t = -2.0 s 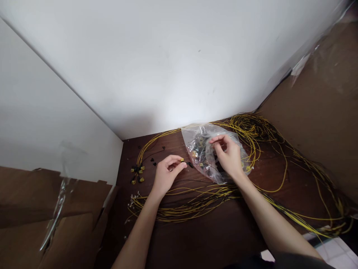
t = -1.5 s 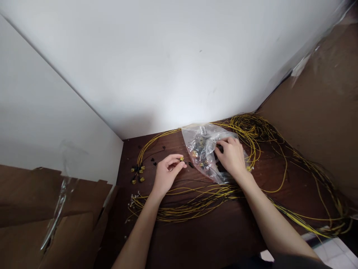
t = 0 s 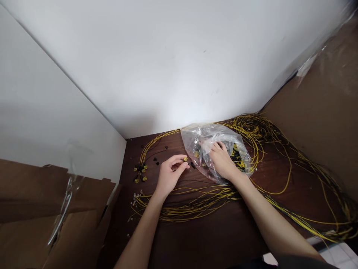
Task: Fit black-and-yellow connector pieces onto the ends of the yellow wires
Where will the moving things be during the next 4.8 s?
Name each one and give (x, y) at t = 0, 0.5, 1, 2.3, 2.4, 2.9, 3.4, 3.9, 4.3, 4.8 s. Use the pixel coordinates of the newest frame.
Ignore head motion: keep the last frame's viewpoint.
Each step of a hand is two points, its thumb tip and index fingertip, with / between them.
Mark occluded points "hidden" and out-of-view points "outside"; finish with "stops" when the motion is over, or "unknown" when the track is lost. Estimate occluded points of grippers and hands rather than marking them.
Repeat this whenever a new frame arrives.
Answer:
right hand: (212, 156)/(198, 145) (212, 157)/(202, 146) (211, 155)/(203, 151) (213, 147)/(211, 148) (214, 146)/(213, 148) (222, 141)/(220, 142) (212, 151)/(208, 147) (192, 170)/(183, 167) (194, 164)/(186, 161) (195, 163)/(187, 162)

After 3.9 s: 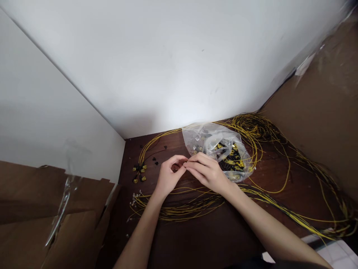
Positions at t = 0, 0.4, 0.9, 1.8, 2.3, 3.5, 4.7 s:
black-and-yellow connector: (185, 164) (186, 159) (188, 162) (188, 162) (189, 162) (186, 168) (183, 173)
left hand: (187, 166)/(188, 161) (186, 163)/(189, 158) (189, 166)/(188, 160) (187, 165)/(188, 162) (188, 166)/(189, 162) (184, 171)/(187, 168) (189, 178)/(187, 169)
right hand: (191, 170)/(182, 167) (193, 164)/(185, 161) (194, 162)/(186, 162) (194, 163)/(189, 163) (195, 163)/(190, 166) (192, 169)/(188, 172) (187, 171)/(189, 171)

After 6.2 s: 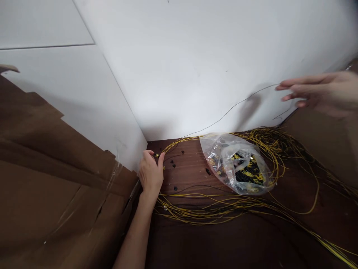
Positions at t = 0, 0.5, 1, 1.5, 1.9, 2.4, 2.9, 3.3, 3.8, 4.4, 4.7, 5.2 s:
thin black wire: (225, 115) (214, 128) (223, 128) stops
yellow wire: hidden hidden hidden hidden hidden hidden hidden hidden (194, 194) (184, 194) (187, 191) (189, 188)
left hand: (162, 154)/(154, 154) (163, 161)/(157, 162) (176, 161)/(177, 158) (201, 187)/(200, 184) (200, 182)/(196, 186) (198, 184)/(198, 185) (198, 180)/(196, 187) (201, 181)/(199, 184) (197, 177)/(196, 180) (194, 172)/(194, 174) (193, 170)/(192, 164) (192, 169)/(190, 162)
right hand: (298, 82)/(285, 88) (239, 127)/(234, 123) unknown

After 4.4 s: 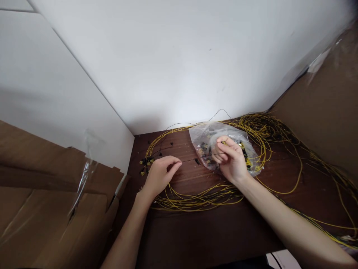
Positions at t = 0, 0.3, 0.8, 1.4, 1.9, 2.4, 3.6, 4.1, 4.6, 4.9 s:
yellow wire: (171, 187) (173, 184) (175, 181) (177, 183) (176, 185) (178, 182) (186, 179) (194, 178) stops
left hand: (180, 164)/(181, 166) (179, 163)/(178, 156) (178, 161)/(176, 154) (188, 167)/(186, 159) (190, 169)/(188, 166) (187, 165)/(186, 163) (181, 157)/(180, 160) (143, 149)/(181, 167) (150, 154)/(152, 140) (159, 156)/(155, 134)
right hand: (218, 144)/(220, 143) (229, 141)/(233, 141) (206, 152)/(203, 148) (186, 174)/(186, 176) (189, 167)/(187, 164) (192, 164)/(192, 161) (202, 154)/(201, 153) (208, 149)/(208, 147) stops

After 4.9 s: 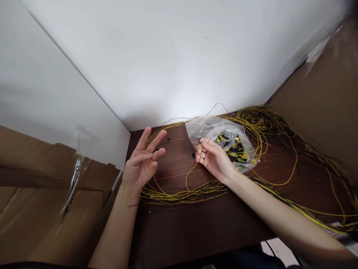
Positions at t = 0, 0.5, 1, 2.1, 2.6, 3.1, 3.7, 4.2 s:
yellow wire: (188, 172) (186, 171) (183, 165) (172, 146) (161, 148) (160, 149) (147, 133) (178, 135)
thin black wire: hidden hidden hidden hidden hidden hidden (169, 157) (182, 160)
left hand: (154, 152)/(149, 130) (155, 148)/(162, 141) (187, 171)/(189, 175) (183, 164)/(186, 167) (179, 161)/(182, 164) (182, 161)/(184, 168) (136, 123)/(144, 129) (185, 147)/(189, 156)
right hand: (203, 143)/(202, 142) (200, 145)/(199, 144) (194, 151)/(193, 150) (181, 172)/(181, 182) (182, 172)/(184, 182) (181, 172)/(183, 182) (181, 173)/(184, 183) (185, 164)/(186, 178)

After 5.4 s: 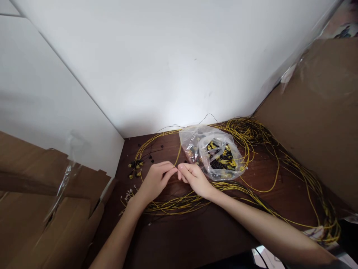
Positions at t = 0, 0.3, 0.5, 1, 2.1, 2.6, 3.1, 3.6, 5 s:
yellow wire: (178, 155) (156, 145) (127, 144) (152, 149) (176, 153) (140, 145) (175, 152) (185, 153) (189, 150)
thin black wire: (177, 168) (171, 162) (162, 165) (176, 167) (180, 166) (165, 163) (179, 160) (182, 168) (220, 158)
left hand: (178, 169)/(178, 178) (163, 156)/(161, 168) (130, 148)/(124, 159) (165, 156)/(171, 164) (179, 169)/(185, 171) (148, 150)/(151, 151) (182, 172)/(185, 177) (188, 177)/(192, 178) (147, 152)/(148, 150)
right hand: (179, 165)/(180, 180) (179, 166)/(180, 180) (178, 167)/(180, 181) (176, 169)/(180, 183) (178, 166)/(180, 179) (177, 167)/(181, 183) (186, 155)/(178, 159) (184, 159)/(179, 163) (198, 145)/(197, 145)

